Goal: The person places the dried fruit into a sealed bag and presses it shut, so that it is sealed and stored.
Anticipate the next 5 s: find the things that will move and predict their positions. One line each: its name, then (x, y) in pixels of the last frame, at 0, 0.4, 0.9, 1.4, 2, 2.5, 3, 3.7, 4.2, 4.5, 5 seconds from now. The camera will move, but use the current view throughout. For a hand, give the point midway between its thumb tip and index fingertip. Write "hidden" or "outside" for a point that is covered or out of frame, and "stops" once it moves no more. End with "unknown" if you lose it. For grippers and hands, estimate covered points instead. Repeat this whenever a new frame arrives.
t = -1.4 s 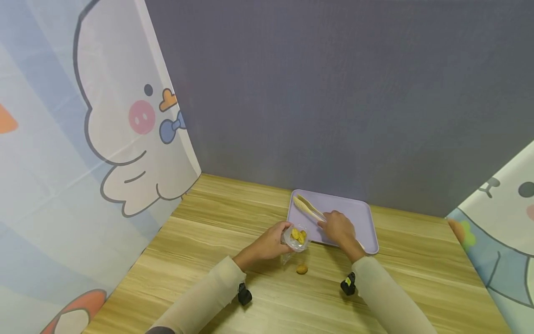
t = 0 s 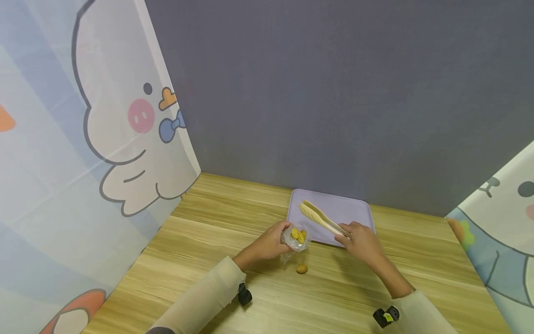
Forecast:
cream kitchen tongs: (331, 225) (336, 231) (342, 237) (346, 244) (339, 245) (344, 235) (354, 223) (400, 233) (420, 250) (423, 255) (422, 258)
yellow dried fruit piece: (305, 205) (310, 211) (312, 217) (314, 224) (306, 228) stops
right hand: (340, 236) (348, 244) (354, 250) (358, 258) (348, 259) (356, 249) (366, 238) (407, 244) (432, 260) (432, 266) (429, 273)

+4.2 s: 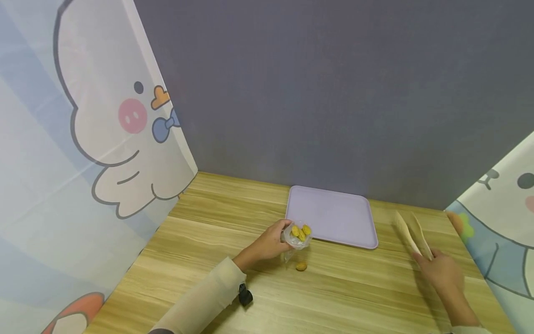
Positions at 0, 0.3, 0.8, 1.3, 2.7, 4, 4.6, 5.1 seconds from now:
cream kitchen tongs: (419, 245) (422, 251) (421, 253) (422, 255) (428, 267) stops
right hand: (431, 255) (432, 261) (429, 268) (435, 261) (320, 234) (319, 247) (311, 243) (312, 243)

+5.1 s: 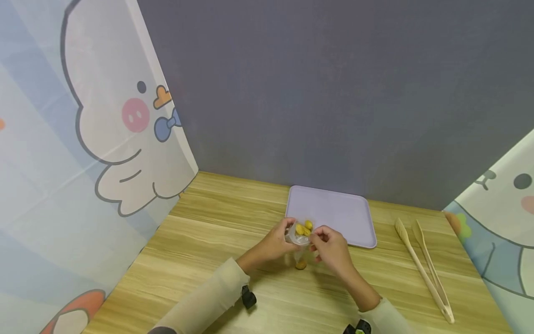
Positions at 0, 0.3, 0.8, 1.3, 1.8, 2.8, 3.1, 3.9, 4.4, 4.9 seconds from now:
clear zip bag of dried fruit: (300, 240) (305, 242) (309, 244) (310, 249) (309, 248) (314, 238) (314, 241) (323, 237) (312, 237) (308, 232)
left hand: (300, 237) (303, 235) (303, 233) (301, 240) (296, 235) (298, 230) (300, 231) (308, 241) (302, 225) (299, 218)
right hand: (311, 242) (317, 240) (321, 242) (322, 244) (325, 251) (336, 235) (332, 234) (341, 225) (338, 230) (325, 254)

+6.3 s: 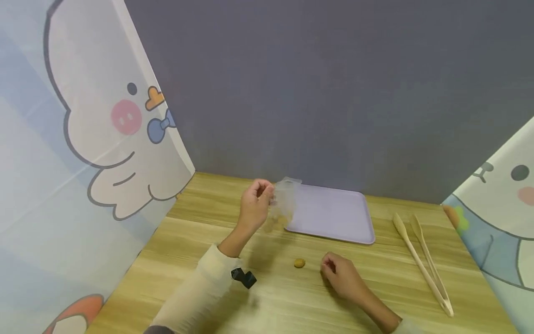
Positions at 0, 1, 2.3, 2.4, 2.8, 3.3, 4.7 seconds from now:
clear zip bag of dried fruit: (282, 206) (297, 229) (306, 229) (307, 227) (312, 222) (319, 220) (314, 235)
left hand: (272, 190) (288, 208) (293, 243) (293, 247) (293, 249) (290, 244) (297, 216)
right hand: (323, 272) (325, 219) (328, 218) (329, 216) (336, 210) (349, 207) (341, 220)

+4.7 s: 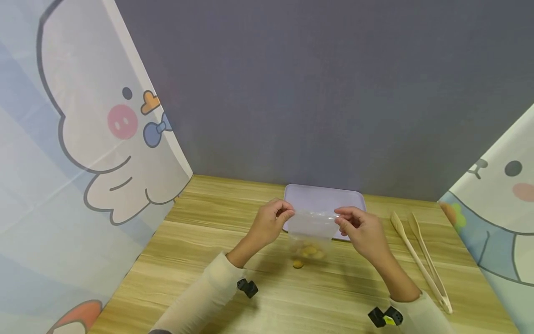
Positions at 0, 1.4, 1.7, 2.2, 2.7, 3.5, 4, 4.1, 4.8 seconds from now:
clear zip bag of dried fruit: (311, 235) (305, 234) (307, 234) (305, 238) (309, 239) (309, 244) (306, 244) (309, 247) (308, 250)
left hand: (295, 216) (291, 219) (292, 215) (293, 222) (299, 226) (306, 231) (307, 231) (308, 233) (313, 238)
right hand: (338, 219) (335, 232) (334, 228) (326, 231) (327, 231) (324, 233) (319, 233) (320, 234) (317, 239)

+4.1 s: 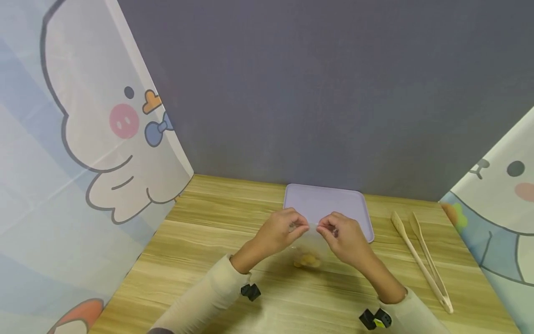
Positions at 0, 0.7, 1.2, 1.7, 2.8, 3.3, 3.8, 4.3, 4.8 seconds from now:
clear zip bag of dried fruit: (310, 247) (309, 250) (316, 264) (317, 269) (310, 271) (311, 265) (311, 260) (319, 278) (322, 286)
left hand: (309, 233) (314, 238) (320, 250) (313, 258) (305, 256) (309, 252) (299, 247) (300, 260) (309, 252)
right hand: (321, 233) (318, 239) (324, 252) (326, 262) (323, 262) (312, 254) (336, 255) (357, 273) (353, 264)

